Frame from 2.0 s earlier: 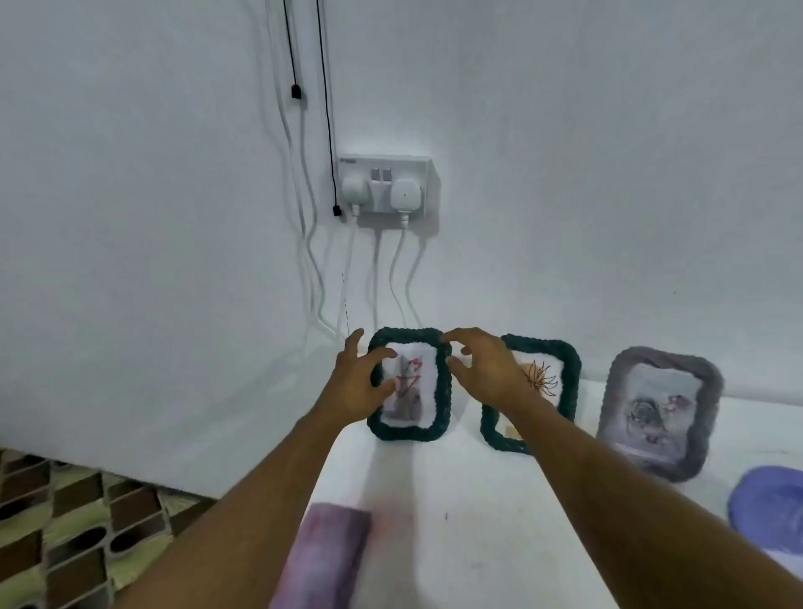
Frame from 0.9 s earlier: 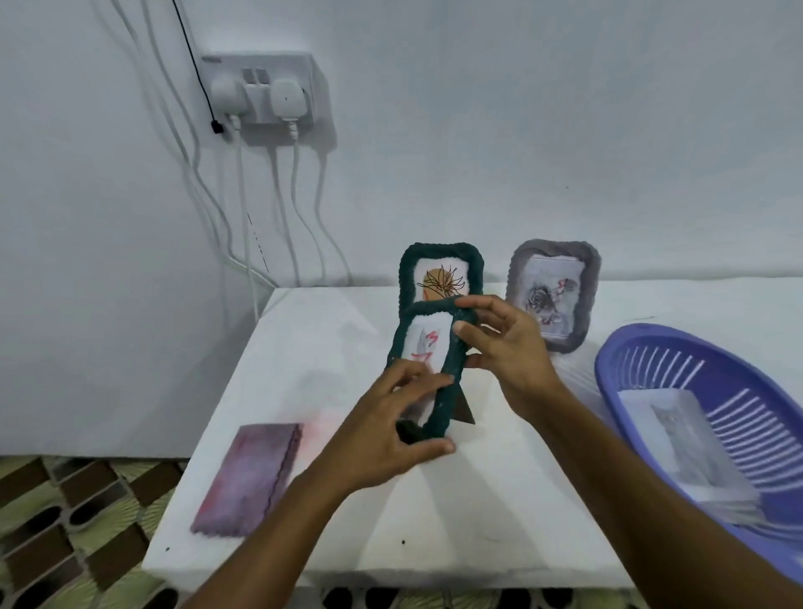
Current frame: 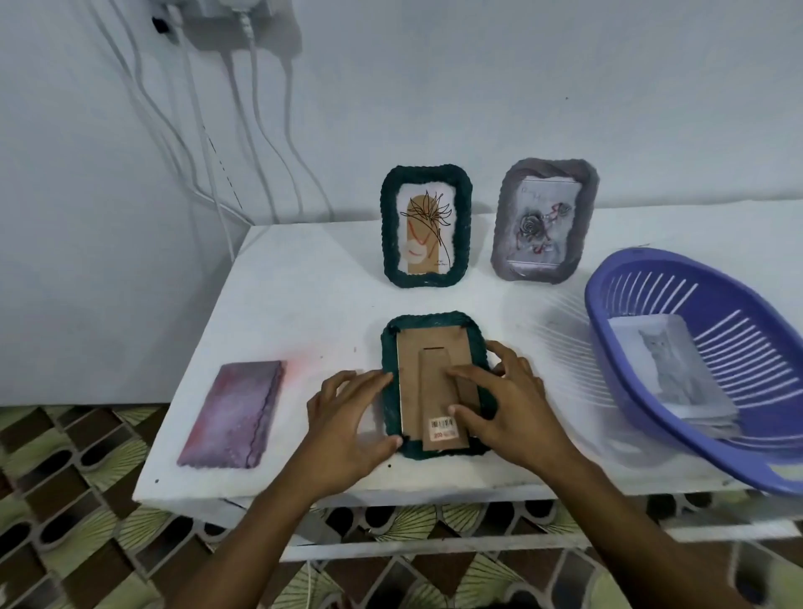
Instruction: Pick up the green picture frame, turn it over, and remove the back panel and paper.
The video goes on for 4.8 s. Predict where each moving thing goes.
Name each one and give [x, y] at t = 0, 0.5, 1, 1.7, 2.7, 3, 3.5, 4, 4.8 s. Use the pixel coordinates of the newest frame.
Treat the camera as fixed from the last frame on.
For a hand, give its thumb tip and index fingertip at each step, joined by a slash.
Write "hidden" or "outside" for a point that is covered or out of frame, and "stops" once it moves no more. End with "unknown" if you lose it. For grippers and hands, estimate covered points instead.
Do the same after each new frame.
brown back panel with stand: [435, 387] [442, 392] [444, 394] [442, 389] [441, 393] [447, 390] [443, 385] [341, 381] [334, 391]
left hand: [402, 434]/[392, 368] [396, 339]/[394, 312] [401, 332]/[402, 316] [399, 392]/[401, 366] [411, 433]/[413, 411] [476, 400]/[449, 355] [466, 397]/[441, 352] [362, 385]/[342, 348] [423, 388]/[401, 358]
right hand: [449, 408]/[448, 368] [476, 338]/[469, 318] [468, 331]/[468, 312] [493, 383]/[484, 366] [490, 436]/[482, 415] [490, 377]/[482, 361] stops

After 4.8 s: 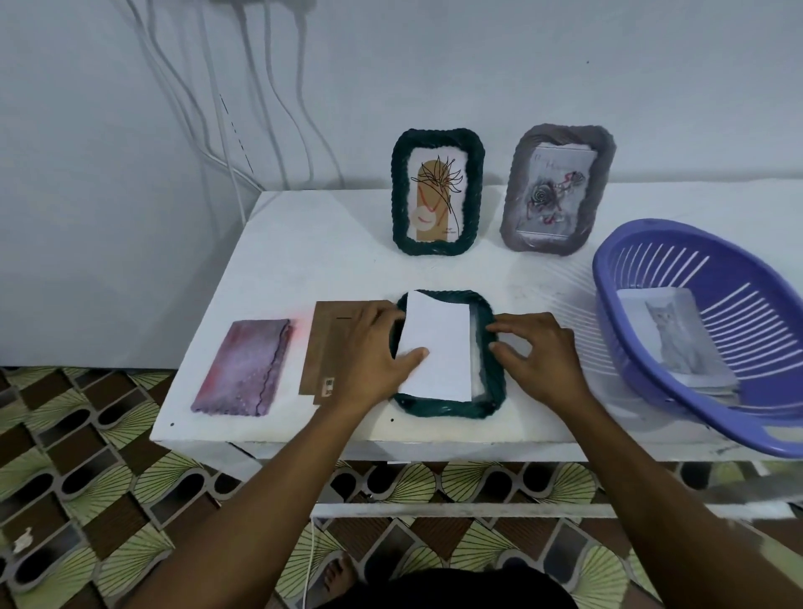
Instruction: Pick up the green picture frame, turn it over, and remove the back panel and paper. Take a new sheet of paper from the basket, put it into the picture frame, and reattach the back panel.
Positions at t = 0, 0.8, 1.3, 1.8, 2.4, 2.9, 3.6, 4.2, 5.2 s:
white paper sheet with gray print: [437, 345] [533, 321] [592, 349] [584, 353] stops
paper with cat picture: [674, 338] [674, 338] [674, 338] [662, 351] [688, 338] [630, 253] [445, 348] stops
left hand: [427, 349]/[406, 320] [514, 311]/[515, 283] [579, 343]/[570, 309] [615, 298]/[608, 268] [613, 306]/[609, 274] [575, 252]/[556, 211] [428, 335]/[425, 311] [428, 356]/[411, 303] [376, 341]/[344, 310]
right hand: [493, 346]/[489, 327] [601, 305]/[596, 283] [597, 301]/[589, 277] [615, 332]/[636, 304] [661, 308]/[664, 290] [645, 229]/[658, 182] [470, 341]/[471, 324] [477, 342]/[480, 315] [482, 327]/[485, 307]

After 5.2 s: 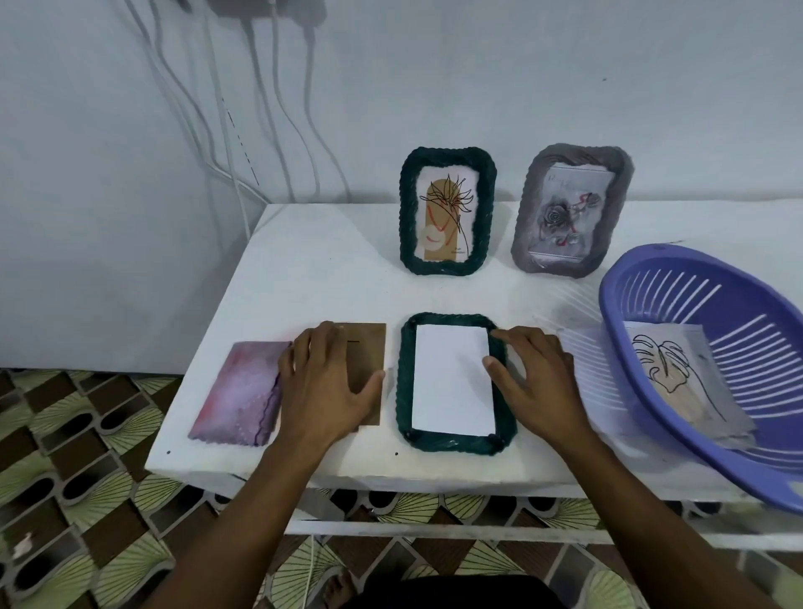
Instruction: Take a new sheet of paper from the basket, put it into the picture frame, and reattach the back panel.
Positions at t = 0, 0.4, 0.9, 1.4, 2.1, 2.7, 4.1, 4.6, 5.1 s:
green picture frame: [454, 383] [454, 383] [454, 383] [454, 383] [454, 383] [454, 383] [421, 359] [390, 351] [388, 349]
brown back panel with stand: [348, 373] [352, 370] [448, 359] [452, 375] [450, 381] [447, 376] [420, 360] [392, 351] [384, 346]
left hand: [379, 370]/[346, 334] [362, 369]/[329, 328] [461, 353]/[430, 313] [421, 358]/[427, 331] [419, 368]/[419, 344] [415, 328]/[419, 313] [390, 406]/[385, 383] [357, 389]/[357, 368] [457, 382]/[448, 354]
right hand: [490, 357]/[494, 334] [487, 351]/[491, 323] [480, 329]/[479, 308] [484, 346]/[481, 325] [475, 367]/[478, 343] [474, 330]/[477, 312] [459, 408]/[456, 376] [426, 393]/[428, 362] [487, 376]/[486, 354]

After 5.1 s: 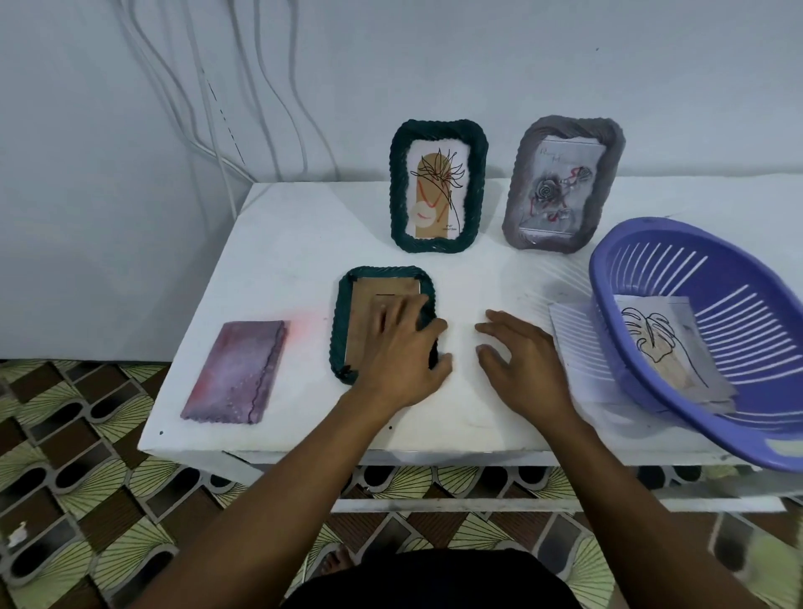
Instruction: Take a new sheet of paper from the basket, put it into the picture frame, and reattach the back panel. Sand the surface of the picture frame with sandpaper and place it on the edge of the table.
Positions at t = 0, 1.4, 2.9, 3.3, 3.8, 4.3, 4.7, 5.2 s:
green picture frame: [383, 326] [418, 343] stops
purple-pink sanding cloth: [236, 370] [236, 370] [378, 317] [401, 344] [398, 366] [373, 345] [296, 347] [263, 353]
left hand: [452, 357]/[443, 330] [380, 368]/[376, 332] [410, 322]/[418, 310] [411, 357]/[429, 340] [399, 378]/[422, 365] [385, 355]/[397, 343] [306, 342]/[312, 320] [304, 362]/[282, 310]
right hand: [482, 350]/[480, 329] [453, 340]/[454, 314] [455, 341]/[452, 324] stops

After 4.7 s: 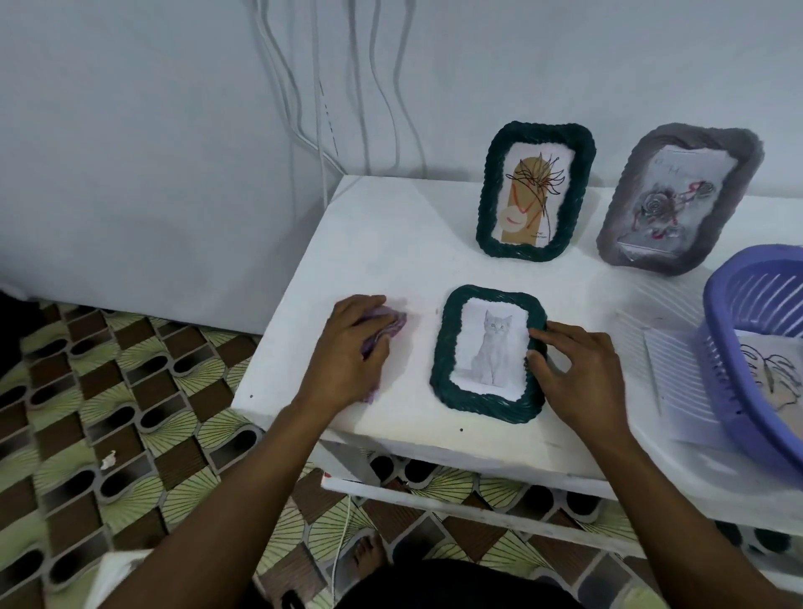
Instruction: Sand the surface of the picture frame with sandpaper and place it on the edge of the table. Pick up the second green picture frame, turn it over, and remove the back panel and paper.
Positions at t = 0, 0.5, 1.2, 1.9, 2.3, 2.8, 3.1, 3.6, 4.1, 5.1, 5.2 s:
green picture frame: [491, 353] [489, 353] [457, 265] [405, 190] stops
green picture frame: [534, 191] [534, 191] [534, 191] [534, 191] [527, 189] [529, 199] [530, 215] [523, 263] [522, 282] [523, 382] [521, 381]
brown back panel with stand: hidden hidden hidden hidden hidden hidden hidden hidden [554, 303] [524, 383] [522, 381]
paper with cat picture: [491, 349] [489, 349] [457, 264] [405, 192] stops
paper with orange abstract face picture: [533, 193] [533, 193] [533, 193] [533, 193] [519, 192] [528, 201] [531, 216] [523, 263] hidden hidden hidden
purple-pink sanding cloth: [376, 337] [346, 338] [326, 346] stops
left hand: [385, 333]/[392, 313] [383, 353]/[364, 299] [418, 270]/[427, 237] [377, 206]/[395, 165] [388, 177]/[391, 146] [494, 238]/[505, 209] [476, 251]/[500, 229] [461, 291]/[487, 262] [532, 362]/[559, 298] [476, 365]/[469, 318] [477, 335]/[476, 301]
right hand: [532, 355]/[533, 334] [528, 352]/[529, 332] [503, 262]/[498, 228] [441, 189]/[431, 163] [503, 151]/[494, 133] [573, 185]/[575, 158] [601, 196]/[600, 167] [592, 230]/[590, 190] [567, 239]/[561, 201] [559, 363]/[563, 334] [567, 341]/[562, 317]

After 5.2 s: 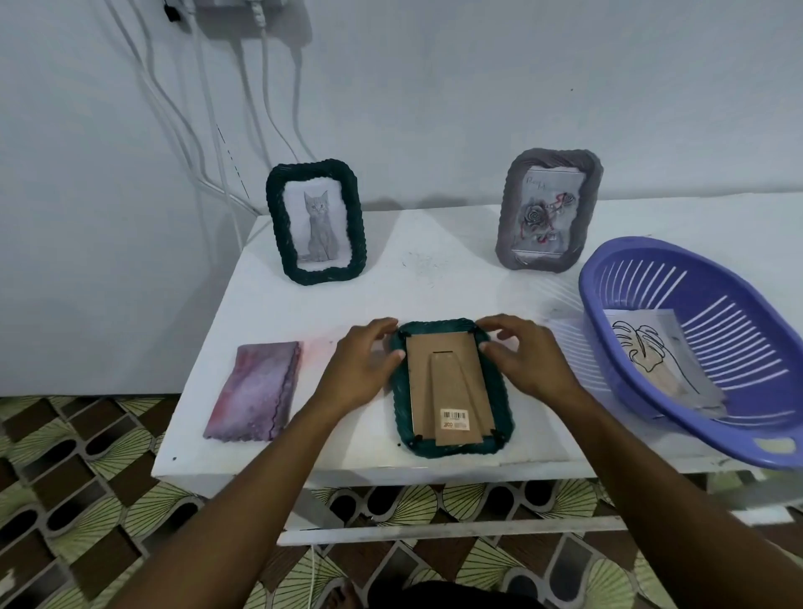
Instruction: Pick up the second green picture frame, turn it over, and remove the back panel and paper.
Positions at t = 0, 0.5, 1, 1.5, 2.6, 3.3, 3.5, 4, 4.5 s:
brown back panel with stand: [449, 387] [447, 392] [441, 385] [441, 381] [444, 385] [439, 373] [412, 349] [349, 381] [338, 379]
paper with orange abstract face picture: hidden hidden hidden hidden hidden [465, 388] [465, 388] [465, 388] [437, 378]
left hand: [403, 351]/[398, 320] [405, 335]/[408, 314] [406, 323]/[408, 311] [408, 435]/[411, 401] [466, 384]/[446, 350] [457, 382]/[439, 339] [429, 357]/[409, 313] [363, 381]/[356, 359] [422, 375]/[400, 346]
right hand: [482, 343]/[475, 322] [472, 332]/[469, 314] [467, 324]/[468, 309] [490, 412]/[482, 395] [492, 374]/[488, 359] stops

